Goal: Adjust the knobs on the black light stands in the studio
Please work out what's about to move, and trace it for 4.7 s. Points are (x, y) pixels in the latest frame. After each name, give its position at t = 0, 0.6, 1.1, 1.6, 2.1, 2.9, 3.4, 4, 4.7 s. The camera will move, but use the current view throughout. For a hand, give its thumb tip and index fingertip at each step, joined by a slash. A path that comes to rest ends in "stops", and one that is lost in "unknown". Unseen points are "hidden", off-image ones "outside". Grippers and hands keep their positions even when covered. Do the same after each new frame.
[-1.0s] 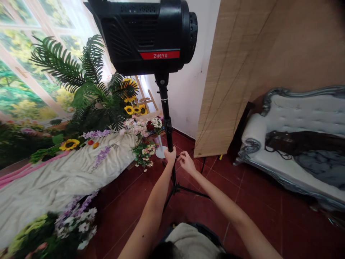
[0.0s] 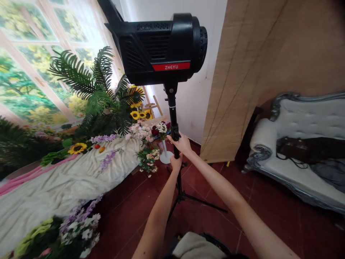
black ZHEYU studio light on stand: (174, 126) (174, 125) (176, 142) (176, 141) (176, 142) (176, 142) stops
left hand: (182, 154)/(180, 158) (184, 160)/(181, 161) (183, 162)/(181, 159) (182, 161)/(180, 158) (184, 160)/(181, 160) (184, 159)/(182, 160) stops
right hand: (169, 138)/(173, 136) (169, 133)/(173, 131) (174, 156)/(176, 153) (174, 158)/(175, 155) (179, 166)/(180, 157) (186, 161)/(186, 161) (188, 164)/(187, 163) (188, 165)/(189, 164) (190, 162)/(189, 165)

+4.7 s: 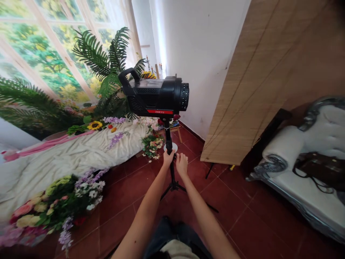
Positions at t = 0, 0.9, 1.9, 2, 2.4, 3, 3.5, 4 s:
black ZHEYU studio light on stand: (168, 134) (156, 165) hidden hidden hidden hidden hidden hidden

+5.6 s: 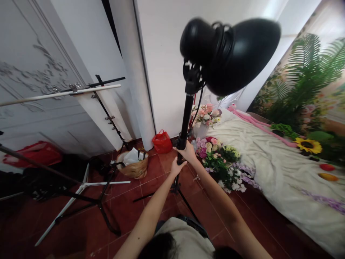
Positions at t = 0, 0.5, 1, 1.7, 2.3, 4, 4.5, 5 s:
black dome lamp on stand: (186, 121) (184, 134) (183, 134) (183, 135) (183, 134) (186, 134) (187, 135) (190, 135)
right hand: (175, 148)/(179, 143) (178, 159)/(178, 156) (179, 165)/(181, 158) (187, 158)/(186, 160) (186, 158)/(184, 157) (187, 156)/(187, 159) (186, 158)/(187, 158) (183, 155)/(184, 158)

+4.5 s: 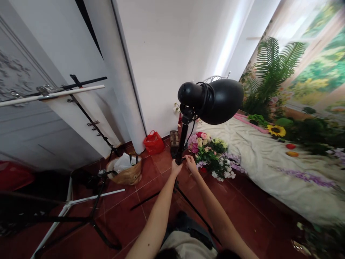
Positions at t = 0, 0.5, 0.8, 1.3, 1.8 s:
black dome lamp on stand: (184, 133) (186, 133) (185, 132) (176, 129) hidden
right hand: (186, 156)/(186, 156) (182, 154)/(183, 156) (181, 154)/(182, 154) (249, 223)/(248, 225) unknown

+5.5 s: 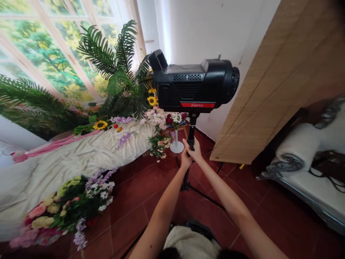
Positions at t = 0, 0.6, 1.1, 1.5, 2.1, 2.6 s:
black ZHEYU studio light on stand: (192, 131) (196, 115) (194, 122) stops
right hand: (184, 141)/(188, 142) (187, 122)/(190, 123) (200, 150)/(202, 143) (200, 166)/(198, 158) (200, 158)/(199, 158) (200, 161)/(200, 163)

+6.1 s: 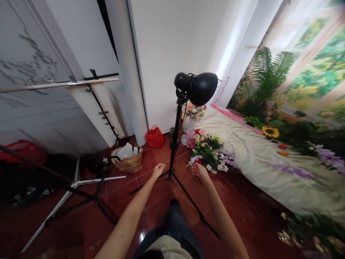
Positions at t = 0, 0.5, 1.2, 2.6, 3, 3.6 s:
black dome lamp on stand: (177, 124) (177, 117) (176, 116) (177, 118) (177, 117) (179, 113)
left hand: (165, 165)/(165, 166) (181, 136)/(178, 136) stops
right hand: (196, 164)/(194, 166) (181, 140)/(178, 139) (180, 142)/(178, 140) (182, 151)/(182, 141) (182, 149)/(182, 141) (172, 131)/(174, 132)

